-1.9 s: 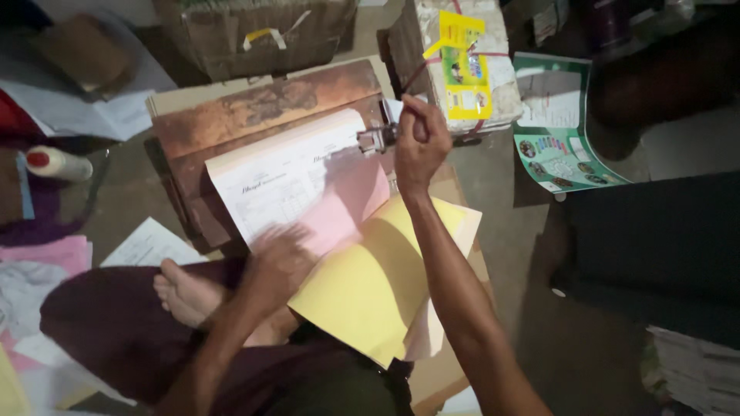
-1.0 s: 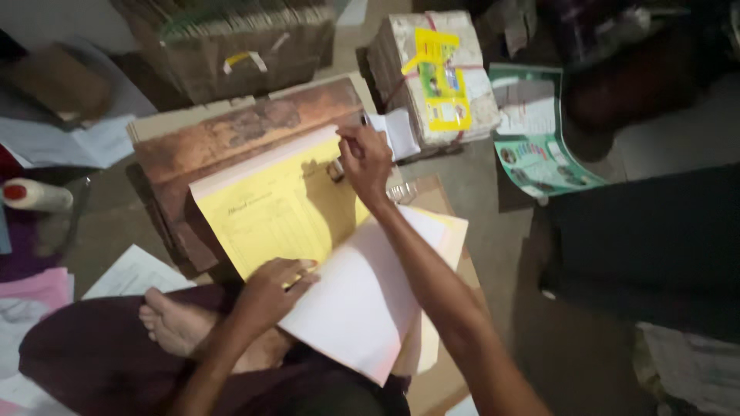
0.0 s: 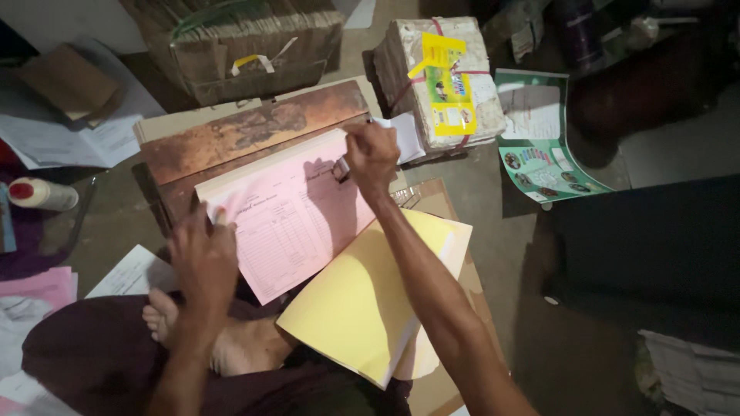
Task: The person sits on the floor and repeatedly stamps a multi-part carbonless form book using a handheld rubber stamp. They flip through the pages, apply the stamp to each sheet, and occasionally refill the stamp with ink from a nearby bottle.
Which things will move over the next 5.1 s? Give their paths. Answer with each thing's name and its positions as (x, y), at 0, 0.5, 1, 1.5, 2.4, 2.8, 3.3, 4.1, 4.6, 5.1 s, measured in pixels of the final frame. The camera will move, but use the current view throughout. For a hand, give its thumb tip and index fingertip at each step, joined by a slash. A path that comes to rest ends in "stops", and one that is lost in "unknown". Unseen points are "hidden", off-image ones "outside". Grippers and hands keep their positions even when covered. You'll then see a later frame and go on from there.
metal numbering stamp: (347, 166) (361, 159) (345, 167) (359, 180) (345, 169) (341, 171) (356, 184) (340, 166) (358, 147) (337, 168)
left hand: (234, 230)/(226, 225) (293, 259)/(285, 231) (340, 305)/(345, 299) (266, 257)/(260, 241) (232, 240)/(224, 227) (314, 287)/(314, 284) (283, 263)/(284, 251) (284, 267)/(283, 260) (297, 279)/(294, 277) (296, 284)/(297, 279)
right hand: (356, 132)/(355, 127) (373, 128)/(371, 122) (346, 144)/(344, 137) (365, 145)/(364, 136) (353, 131)/(352, 123) (346, 139)/(343, 134) (361, 152)/(360, 142) (343, 141)/(340, 134) (374, 117)/(372, 112) (339, 145)/(338, 138)

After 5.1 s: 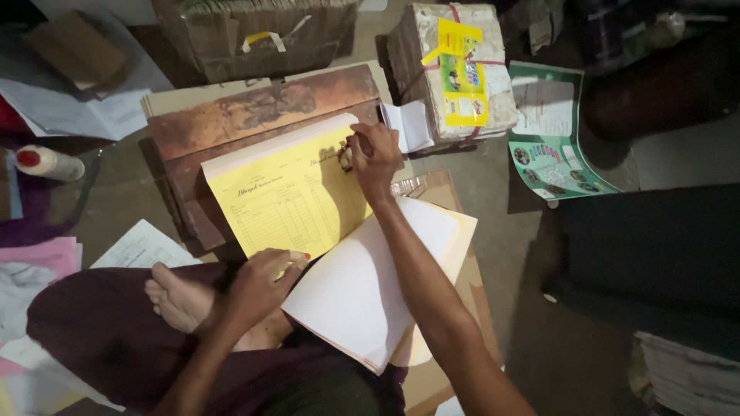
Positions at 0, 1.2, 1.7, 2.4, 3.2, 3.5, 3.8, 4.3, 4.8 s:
metal numbering stamp: (351, 156) (364, 163) (367, 171) (349, 155) (368, 180) (364, 144) (351, 156) stops
white, yellow and pink form book: (339, 240) (336, 223) (335, 238) (334, 239) (334, 245) (335, 240) stops
left hand: (303, 270)/(305, 265) (245, 187)/(249, 181) (247, 220)/(235, 191) (312, 271)/(310, 266) (232, 219)/(222, 204) (324, 284)/(322, 278) (266, 238)/(260, 231) (315, 273)/(316, 268) (288, 253)/(291, 244)
right hand: (355, 133)/(355, 125) (376, 144)/(377, 138) (374, 138)/(375, 124) (355, 131)/(352, 120) (379, 138)/(381, 126) (383, 114)/(382, 104) (356, 131)/(354, 123) (367, 117)/(366, 110) (364, 125)/(364, 119)

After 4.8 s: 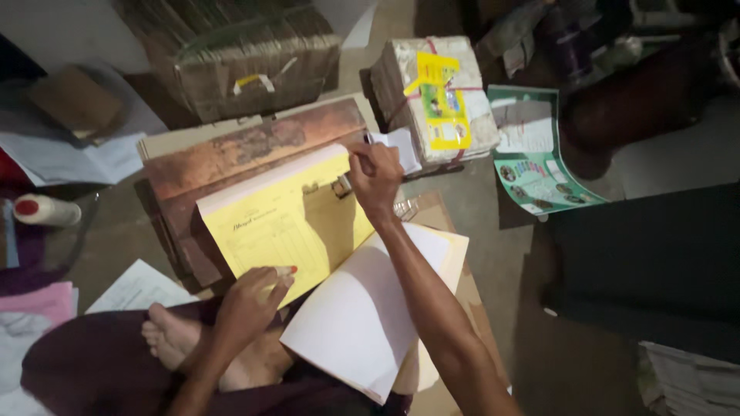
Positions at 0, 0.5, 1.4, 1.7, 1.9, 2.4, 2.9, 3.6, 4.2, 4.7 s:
metal numbering stamp: (348, 183) (359, 204) (344, 183) (342, 184) (349, 187) (362, 165) (347, 188) (343, 190) stops
left hand: (287, 283)/(289, 273) (236, 247)/(229, 231) (327, 313)/(327, 305) (313, 297)/(312, 289) (312, 294)/(314, 287) (315, 303)/(313, 303) (242, 245)/(231, 231) (233, 255)/(221, 237) (236, 251)/(224, 230) (273, 274)/(268, 271)
right hand: (355, 156)/(354, 151) (366, 177)/(367, 170) (348, 156)/(345, 146) (345, 158)/(343, 149) (358, 163)/(356, 156) (378, 143)/(375, 136) (354, 154)/(353, 146) (349, 157)/(348, 151) (344, 161)/(344, 154) (345, 164)/(343, 159)

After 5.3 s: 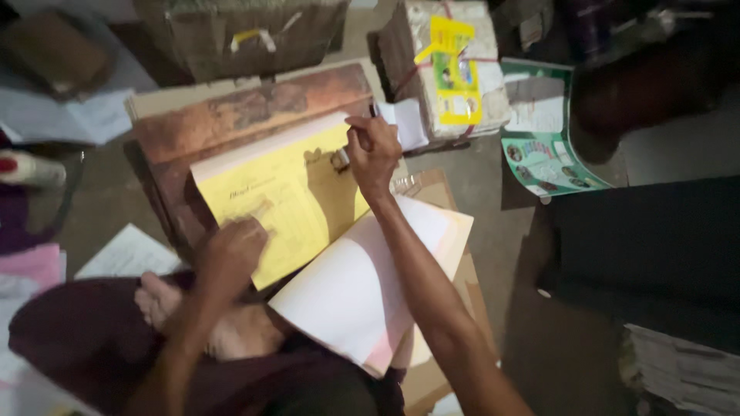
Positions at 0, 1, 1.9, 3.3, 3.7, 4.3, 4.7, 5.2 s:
metal numbering stamp: (346, 157) (359, 143) (343, 157) (348, 154) (363, 181) stops
left hand: (268, 239)/(264, 236) (309, 264)/(308, 260) (251, 229)/(238, 212) (231, 209)/(203, 178) (222, 216)/(195, 189) (234, 208)/(212, 177) (227, 205)/(218, 179) (242, 222)/(220, 191)
right hand: (351, 132)/(351, 126) (370, 109)/(370, 103) (349, 134)/(350, 128) (361, 122)/(360, 117) (376, 150)/(375, 140) (372, 149)/(373, 133) (373, 148)/(373, 139) (366, 135)/(367, 120)

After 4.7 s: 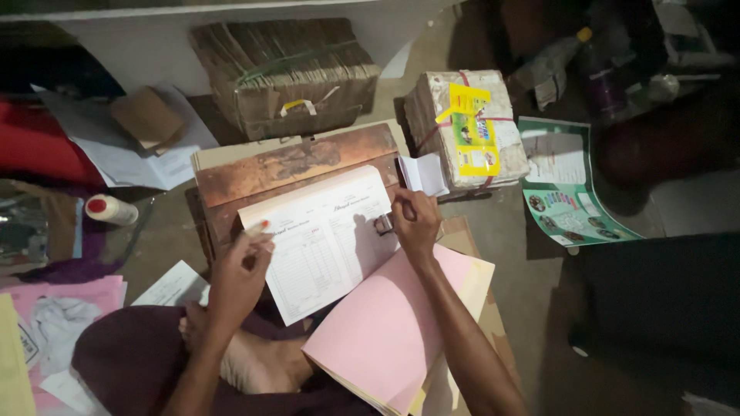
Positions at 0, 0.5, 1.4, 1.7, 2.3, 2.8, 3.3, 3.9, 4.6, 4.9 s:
metal numbering stamp: (387, 223) (390, 227) (377, 208) (394, 221) (374, 210) (386, 189) (381, 207) (372, 209) (392, 226) (390, 235)
left hand: (270, 249)/(264, 227) (281, 265)/(264, 237) (342, 307)/(344, 300) (304, 277)/(296, 264) (325, 300)/(325, 290) (322, 304)/(322, 296) (279, 256)/(269, 251) (302, 284)/(302, 274) (283, 269)/(282, 259) (266, 254)/(255, 233)
right hand: (397, 200)/(397, 192) (391, 188)/(392, 176) (377, 188)/(378, 179) (402, 192)/(401, 185) (380, 187)/(377, 178) (404, 166)/(402, 160) (389, 178)/(389, 172) (380, 181)/(379, 176) (403, 197)/(403, 189) (398, 204)/(400, 194)

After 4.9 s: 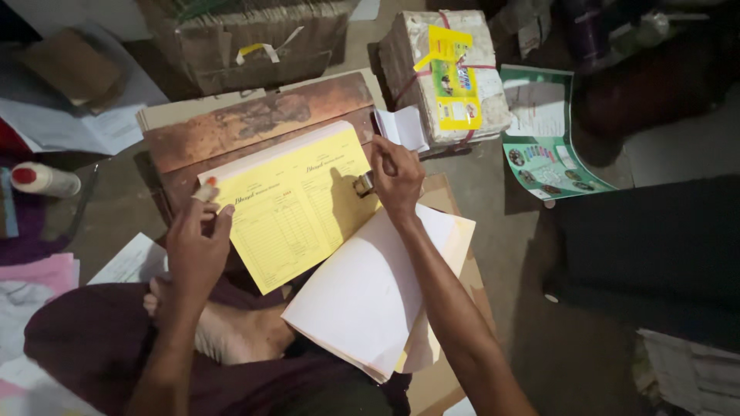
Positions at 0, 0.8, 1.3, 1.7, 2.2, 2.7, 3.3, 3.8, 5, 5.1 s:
metal numbering stamp: (368, 183) (365, 172) (367, 173) (368, 175) (368, 175) (367, 173) (351, 151) (353, 152) (361, 140) (349, 151)
left hand: (229, 206)/(213, 183) (233, 198)/(225, 177) (290, 235)/(292, 231) (271, 227)/(274, 221) (208, 187)/(201, 168) (243, 212)/(232, 185) (332, 279)/(332, 272) (312, 267)/(313, 259) stops
right hand: (375, 148)/(377, 136) (376, 142)/(379, 131) (379, 142)/(383, 132) (379, 146)/(382, 136) (381, 151)/(381, 140) (379, 144)/(384, 129) (356, 119)/(353, 109) (365, 127)/(363, 118) (375, 107)/(373, 99) (359, 118)/(357, 111)

